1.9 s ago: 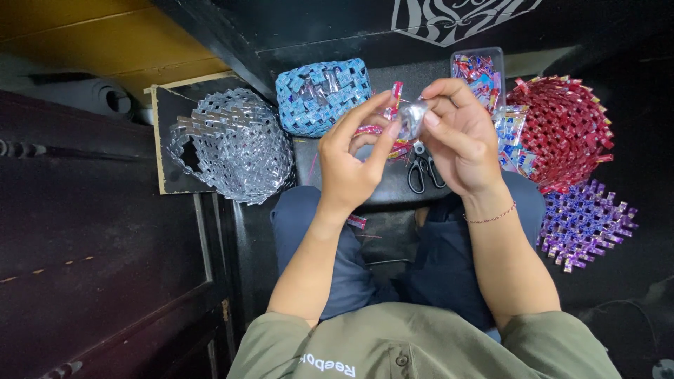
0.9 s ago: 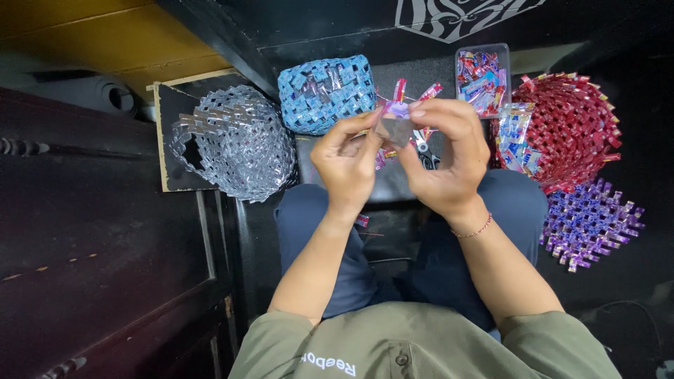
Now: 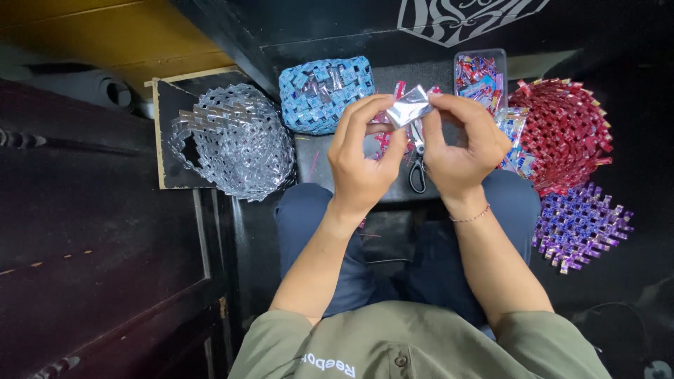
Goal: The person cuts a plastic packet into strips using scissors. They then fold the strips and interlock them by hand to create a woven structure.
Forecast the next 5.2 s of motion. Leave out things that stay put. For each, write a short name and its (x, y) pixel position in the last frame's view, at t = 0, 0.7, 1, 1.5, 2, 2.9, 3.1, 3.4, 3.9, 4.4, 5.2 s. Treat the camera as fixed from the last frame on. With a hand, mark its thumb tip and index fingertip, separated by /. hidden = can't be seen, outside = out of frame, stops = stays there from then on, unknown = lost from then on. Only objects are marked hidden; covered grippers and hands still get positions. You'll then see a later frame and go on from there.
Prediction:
silver foil wrapper loop with purple print: (409, 107) (398, 124) (394, 130) (402, 129) (405, 125) (409, 137) (395, 138) (395, 141) (391, 148) (392, 136) (398, 136)
left hand: (398, 119)/(392, 100) (393, 127)/(398, 108) (394, 135)/(402, 113) (400, 140)/(408, 114) (411, 135)/(406, 110) (401, 134)/(400, 112) (394, 132)/(396, 116) (400, 139)/(398, 117) (402, 149)/(401, 129) (398, 132)/(397, 118) (400, 134)/(400, 117)
right hand: (439, 97)/(433, 99) (408, 128)/(410, 123) (417, 127)/(417, 131) (421, 118)/(420, 124) (427, 111)/(421, 115) (423, 127)/(434, 108) (419, 133)/(427, 117) (422, 136)/(425, 119) (416, 150)/(429, 122) (414, 136)/(427, 108) (414, 139)/(416, 123)

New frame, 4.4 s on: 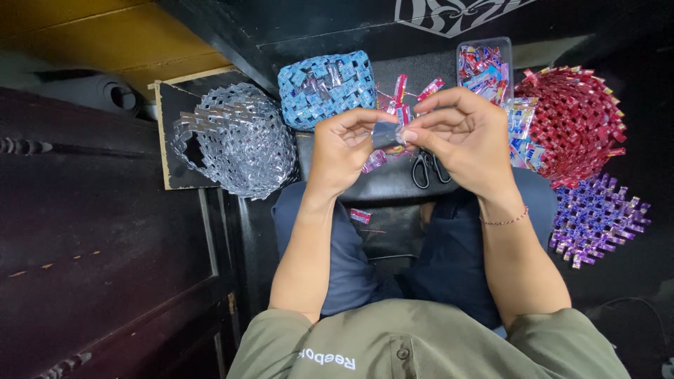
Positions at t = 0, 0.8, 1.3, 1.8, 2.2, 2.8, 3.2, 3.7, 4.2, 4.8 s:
silver foil wrapper loop with purple print: (388, 135) (393, 134) (401, 133) (404, 112) (403, 117) (399, 116) (387, 107) (394, 117) (412, 105) (393, 118)
left hand: (393, 131)/(392, 116) (395, 133)/(394, 115) (394, 128)/(396, 110) (408, 127)/(394, 91) (392, 125)/(398, 100) (391, 125)/(392, 106) (377, 116)/(375, 93) (379, 122)/(390, 99) (401, 119)/(399, 93) (386, 125)/(387, 88)
right hand: (409, 134)/(422, 105) (410, 136)/(411, 120) (406, 128)/(411, 115) (424, 105)/(426, 106) (437, 108)/(421, 117) (431, 106)/(423, 112) (411, 102)/(411, 109) (412, 111)/(411, 109) (437, 101)/(429, 102) (413, 118)/(412, 117)

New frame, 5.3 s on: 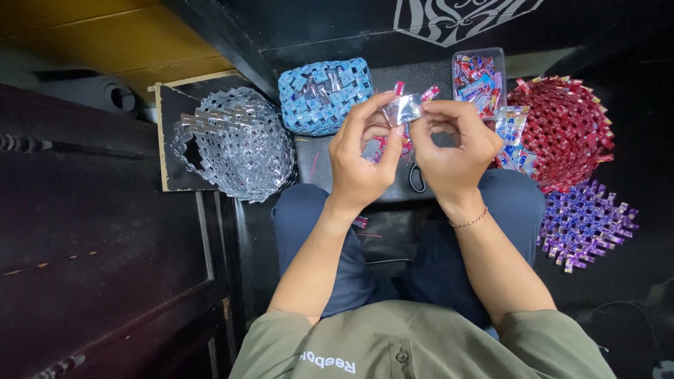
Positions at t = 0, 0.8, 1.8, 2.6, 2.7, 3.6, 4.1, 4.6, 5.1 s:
silver foil wrapper loop with purple print: (403, 109) (395, 114) (409, 103) (400, 110) (400, 110) (399, 109) (396, 108) (400, 96) (397, 102)
left hand: (396, 126)/(390, 94) (383, 121)/(390, 94) (396, 120)/(389, 98) (388, 119)/(380, 101) (388, 119)/(380, 101) (390, 117)/(386, 105) (389, 115)/(387, 104) (402, 117)/(387, 91) (388, 111)/(378, 96)
right hand: (429, 107)/(427, 107) (417, 108)/(410, 113) (426, 104)/(429, 90) (415, 107)/(421, 98) (417, 106)/(422, 99) (417, 103)/(420, 100) (407, 110)/(410, 107) (417, 98)/(414, 96) (408, 104)/(403, 106)

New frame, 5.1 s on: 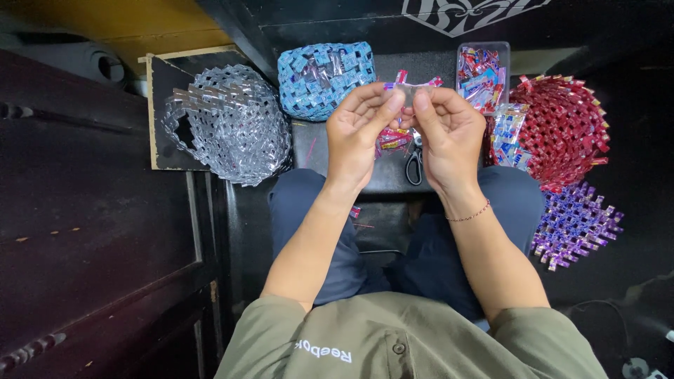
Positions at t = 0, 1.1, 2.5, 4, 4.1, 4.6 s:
silver foil wrapper loop with purple print: (409, 93) (412, 84) (438, 119) (413, 141) stops
left hand: (399, 101)/(389, 85) (396, 95)/(389, 81) (399, 102)/(407, 85) (408, 129)/(412, 115) (407, 128)/(411, 114) (408, 123)/(411, 111)
right hand: (421, 95)/(415, 97) (432, 85)/(420, 91) (437, 104)/(441, 92) (420, 126)/(431, 113) (418, 129)/(430, 117) (420, 129)/(426, 118)

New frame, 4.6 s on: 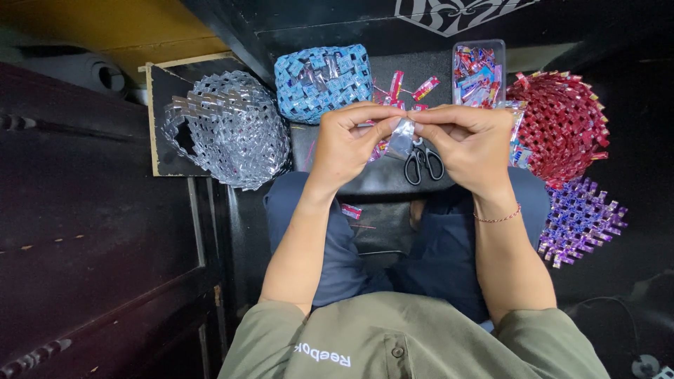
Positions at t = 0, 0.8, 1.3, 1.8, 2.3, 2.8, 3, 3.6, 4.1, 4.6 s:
silver foil wrapper loop with purple print: (401, 138) (404, 137) (399, 132) (396, 127) (407, 128) (405, 120) (403, 119) (410, 124) (413, 130) (412, 124)
left hand: (400, 122)/(402, 110) (401, 121)/(403, 110) (397, 115)/(404, 105) (395, 116)/(400, 104) (403, 121)/(406, 110) (393, 116)/(393, 102) (394, 116)/(388, 102) (397, 126)/(387, 116) (398, 132)/(388, 112) (396, 124)/(399, 118)
right hand: (413, 127)/(417, 116) (417, 119)/(440, 113) (414, 118)/(441, 120) (419, 120)/(454, 110) (423, 121)/(456, 103) (423, 119)/(438, 90) (418, 130)/(433, 87) (429, 116)/(436, 87) (437, 118)/(432, 90) (438, 130)/(434, 88)

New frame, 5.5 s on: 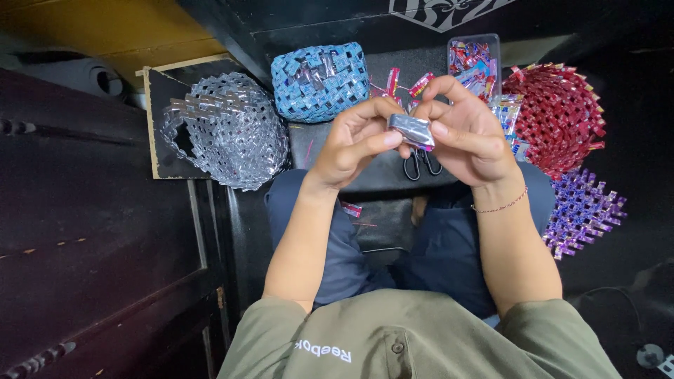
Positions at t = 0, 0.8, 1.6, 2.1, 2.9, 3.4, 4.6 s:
silver foil wrapper loop with purple print: (411, 131) (417, 129) (413, 127) (410, 127) (415, 140) (420, 129) (429, 134)
left hand: (396, 137)/(404, 125) (403, 120)/(408, 97) (407, 118)/(410, 103) (401, 117)/(404, 103) (410, 130)/(408, 118) (407, 125)/(405, 116) (412, 127)/(415, 113)
right hand: (435, 131)/(427, 92) (436, 117)/(427, 83) (426, 101)/(446, 83) (434, 108)/(429, 100) (425, 132)/(427, 119) (420, 122)/(426, 108) (437, 126)/(431, 119)

